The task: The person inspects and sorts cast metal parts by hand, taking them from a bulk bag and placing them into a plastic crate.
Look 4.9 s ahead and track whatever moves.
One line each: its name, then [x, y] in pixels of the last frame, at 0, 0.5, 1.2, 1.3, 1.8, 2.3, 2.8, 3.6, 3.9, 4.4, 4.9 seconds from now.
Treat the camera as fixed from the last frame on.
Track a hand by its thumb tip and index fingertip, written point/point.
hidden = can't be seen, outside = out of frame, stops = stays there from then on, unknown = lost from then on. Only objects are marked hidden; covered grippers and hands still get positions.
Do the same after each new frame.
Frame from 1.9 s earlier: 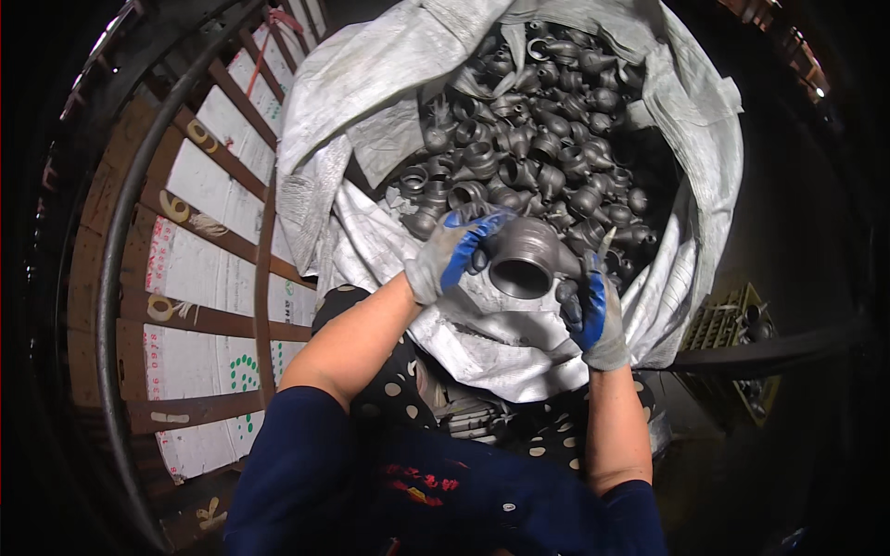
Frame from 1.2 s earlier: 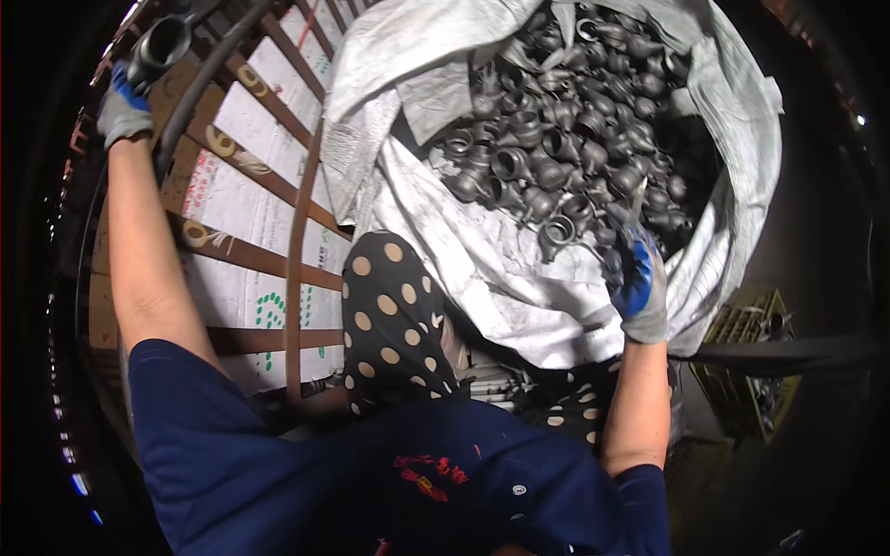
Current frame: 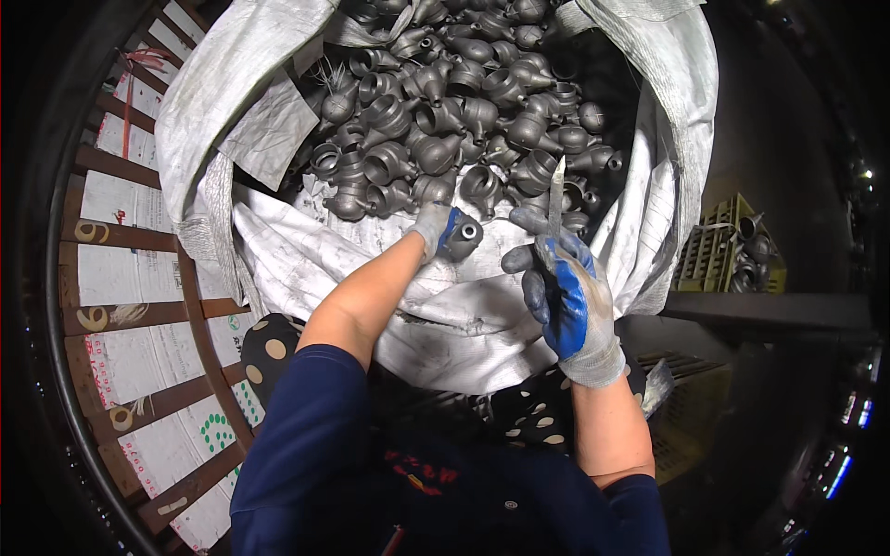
narrow metal scraping knife: [556, 199] [482, 211] [537, 209] [524, 214] [499, 224] [525, 214] [536, 203] [536, 209] [535, 211] [525, 204] [534, 195]
gray cast metal pipe fitting: [460, 236] [395, 244] [442, 254] [435, 247] [405, 208] [427, 207] [434, 213] [432, 227] [428, 230] [427, 217] hidden
left hand: [455, 228]/[453, 224] [395, 260]/[418, 250] [395, 228]/[429, 187] [408, 203]/[436, 178] [350, 165]/[379, 143] [349, 170]/[384, 148] [357, 187]/[388, 161] [385, 205]/[391, 171] [387, 210]/[401, 180] [361, 223]/[376, 186] unknown
right hand: [551, 239]/[524, 220] [488, 270]/[467, 240] [493, 259]/[491, 235] [485, 251]/[479, 230] [478, 279]/[463, 243] [503, 252]/[489, 226] [530, 235]/[512, 244] [516, 240]/[498, 234] [519, 239]/[503, 221] [519, 237]/[501, 248] [522, 262]/[513, 225]

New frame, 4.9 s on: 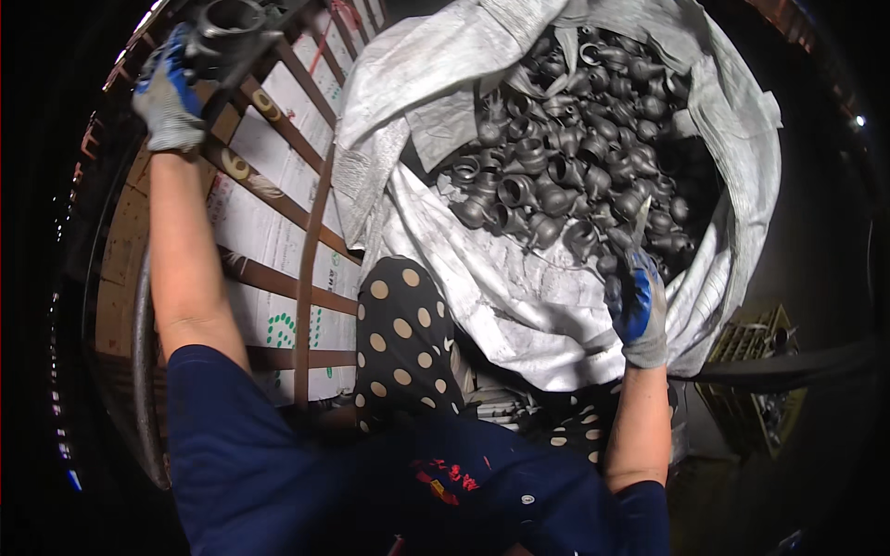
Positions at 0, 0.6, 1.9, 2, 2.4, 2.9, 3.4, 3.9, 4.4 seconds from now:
narrow metal scraping knife: [640, 228] [704, 250] [704, 266] [703, 264] [704, 263] [706, 266] [706, 269] [686, 251] [648, 241]
gray cast metal pipe fitting: hidden hidden hidden hidden [581, 308] [560, 267] stops
gray cast metal pipe fitting: hidden [630, 299] [630, 299] [630, 299] [630, 299] [608, 295] [593, 306] [600, 269] [579, 246]
left hand: [181, 48]/[186, 36] [573, 204]/[580, 193] [589, 343]/[585, 341] [594, 341]/[594, 341] [574, 290]/[580, 289] [602, 324]/[613, 300] [577, 327]/[585, 319] [592, 267]/[593, 270] [555, 230]/[567, 222]
right hand: [621, 272]/[621, 245] [687, 276]/[678, 253] [681, 291]/[672, 274] [679, 291]/[672, 272] [681, 286]/[673, 269] [682, 292]/[678, 275] [684, 291]/[678, 275] [668, 281]/[662, 267] [616, 261]/[612, 248]

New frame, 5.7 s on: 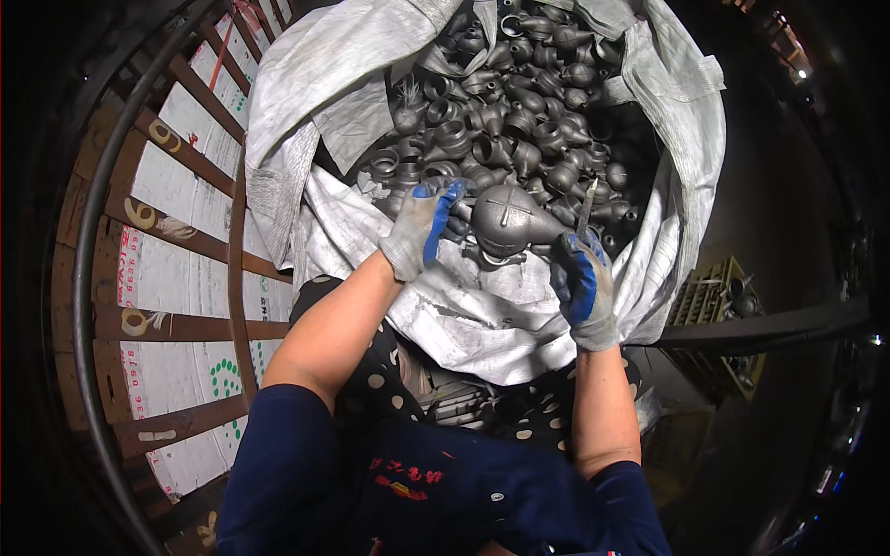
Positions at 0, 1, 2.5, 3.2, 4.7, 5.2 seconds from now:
narrow metal scraping knife: [585, 211] [578, 232] [564, 229] [605, 217] [581, 227] [549, 222]
gray cast metal pipe fitting: [501, 256] [501, 256] [501, 256] [496, 251] [516, 216] [489, 222]
gray cast metal pipe fitting: [506, 220] [511, 219] [92, 96] hidden hidden hidden
right hand: [562, 250]/[562, 231] [568, 242]/[545, 249] [565, 253]/[526, 265] [602, 240]/[571, 233] [557, 251]/[556, 248] [563, 255]/[553, 235]

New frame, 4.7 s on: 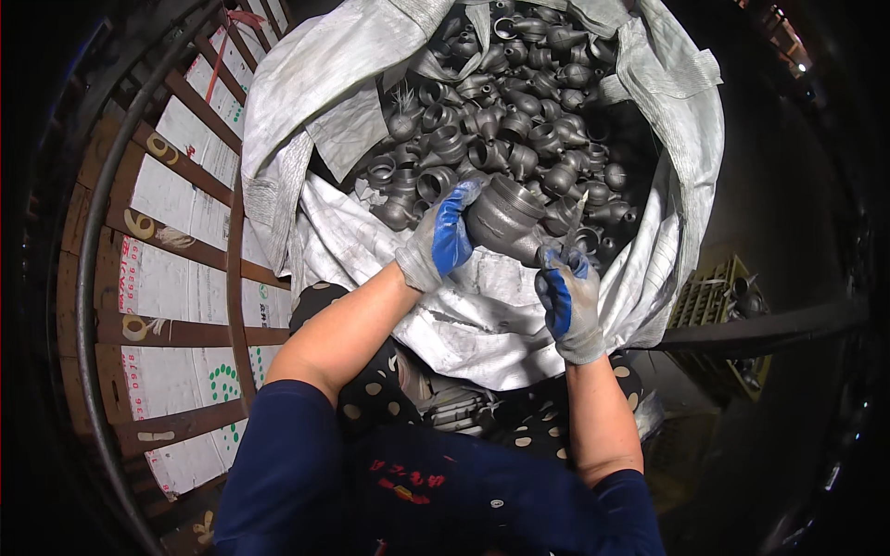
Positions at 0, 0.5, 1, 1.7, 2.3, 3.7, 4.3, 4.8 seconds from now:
narrow metal scraping knife: [573, 229] [539, 226] [518, 242] [543, 232] [555, 232] [579, 229] [571, 238] [597, 231]
gray cast metal pipe fitting: [506, 220] [474, 225] [473, 228] [476, 219] [485, 215] [509, 217] [505, 230] [545, 227]
left hand: [474, 185]/[497, 178] [447, 184]/[461, 181] [449, 188]/[462, 184] [445, 174]/[462, 158] [454, 181]/[469, 166] [455, 180]/[478, 171] [467, 190]/[486, 185] [443, 204]/[470, 214]
right hand: [548, 255]/[548, 252] [553, 259]/[544, 238] [535, 282]/[532, 259] [528, 266]/[517, 249] [540, 259]/[538, 250] [575, 250]/[563, 248] [571, 254]/[551, 249] [592, 243]/[574, 239]

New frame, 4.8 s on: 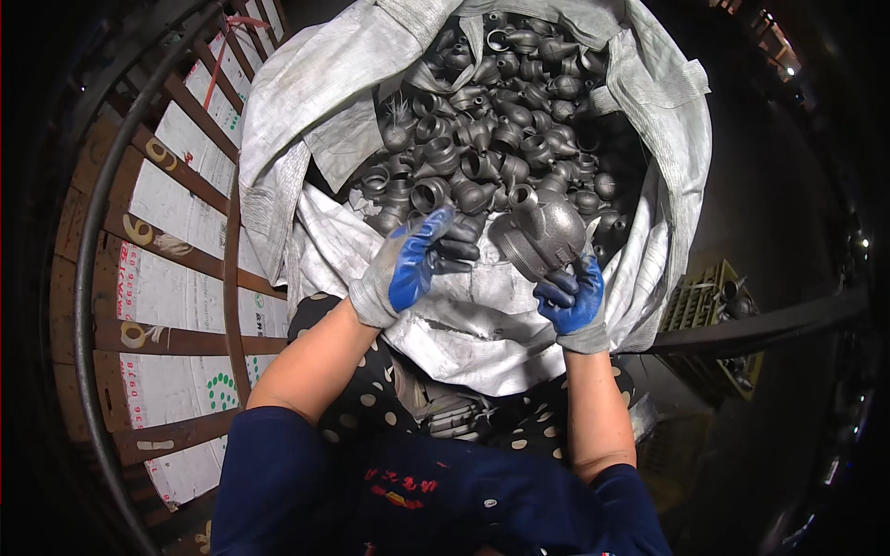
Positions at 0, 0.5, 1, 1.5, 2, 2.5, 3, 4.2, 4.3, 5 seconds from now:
narrow metal scraping knife: [590, 239] [567, 228] [531, 237] [488, 227] [486, 228] [485, 228] [494, 242] [530, 237] [529, 237] [544, 236]
gray cast metal pipe fitting: [540, 236] [521, 228] [457, 218] [454, 221] [449, 225] [449, 226] [451, 229] [482, 244] [483, 244] [469, 253]
left hand: [443, 215]/[468, 224] [484, 252]/[501, 226] [439, 226]/[459, 205] [454, 262]/[465, 230] [445, 266]/[465, 235] [453, 253]/[467, 236] [448, 266]/[464, 238] [477, 283]/[491, 254] [478, 289]/[494, 257] [461, 258]/[477, 240]
right hand: [585, 250]/[568, 247] [562, 248]/[543, 241] [540, 268]/[537, 237] [510, 292]/[508, 260] [505, 307]/[499, 267] [508, 296]/[506, 263] [520, 297]/[514, 263] [506, 269]/[527, 237] [505, 269]/[525, 238] [524, 270]/[534, 238]

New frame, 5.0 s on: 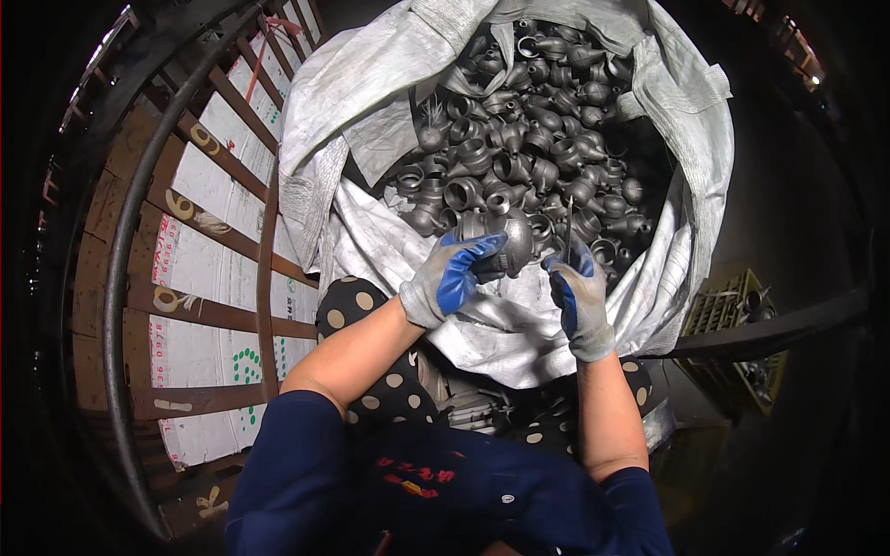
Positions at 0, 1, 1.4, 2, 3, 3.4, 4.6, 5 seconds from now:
narrow metal scraping knife: [569, 231] [561, 238] [565, 240] [572, 236] [603, 228] [594, 223] [587, 235] [569, 242]
gray cast metal pipe fitting: [496, 242] [143, 65] hidden hidden hidden hidden hidden hidden
gray cast metal pipe fitting: [463, 193] [463, 193] [465, 189] [496, 207] [529, 228] [522, 232] [524, 224] [517, 225]
left hand: [489, 245]/[504, 230] [128, 86]/[125, 83] [464, 174]/[460, 174] [489, 185]/[488, 190] [484, 203]/[495, 193] [478, 200]/[488, 191] [477, 202]/[492, 197] [473, 214]/[487, 201]
right hand: [549, 262]/[560, 233] [553, 267]/[550, 243] [562, 262]/[552, 251] [562, 259]/[559, 241] [589, 243]/[581, 232] [580, 244]/[571, 241] [579, 245]/[562, 266] [573, 248]/[547, 268]

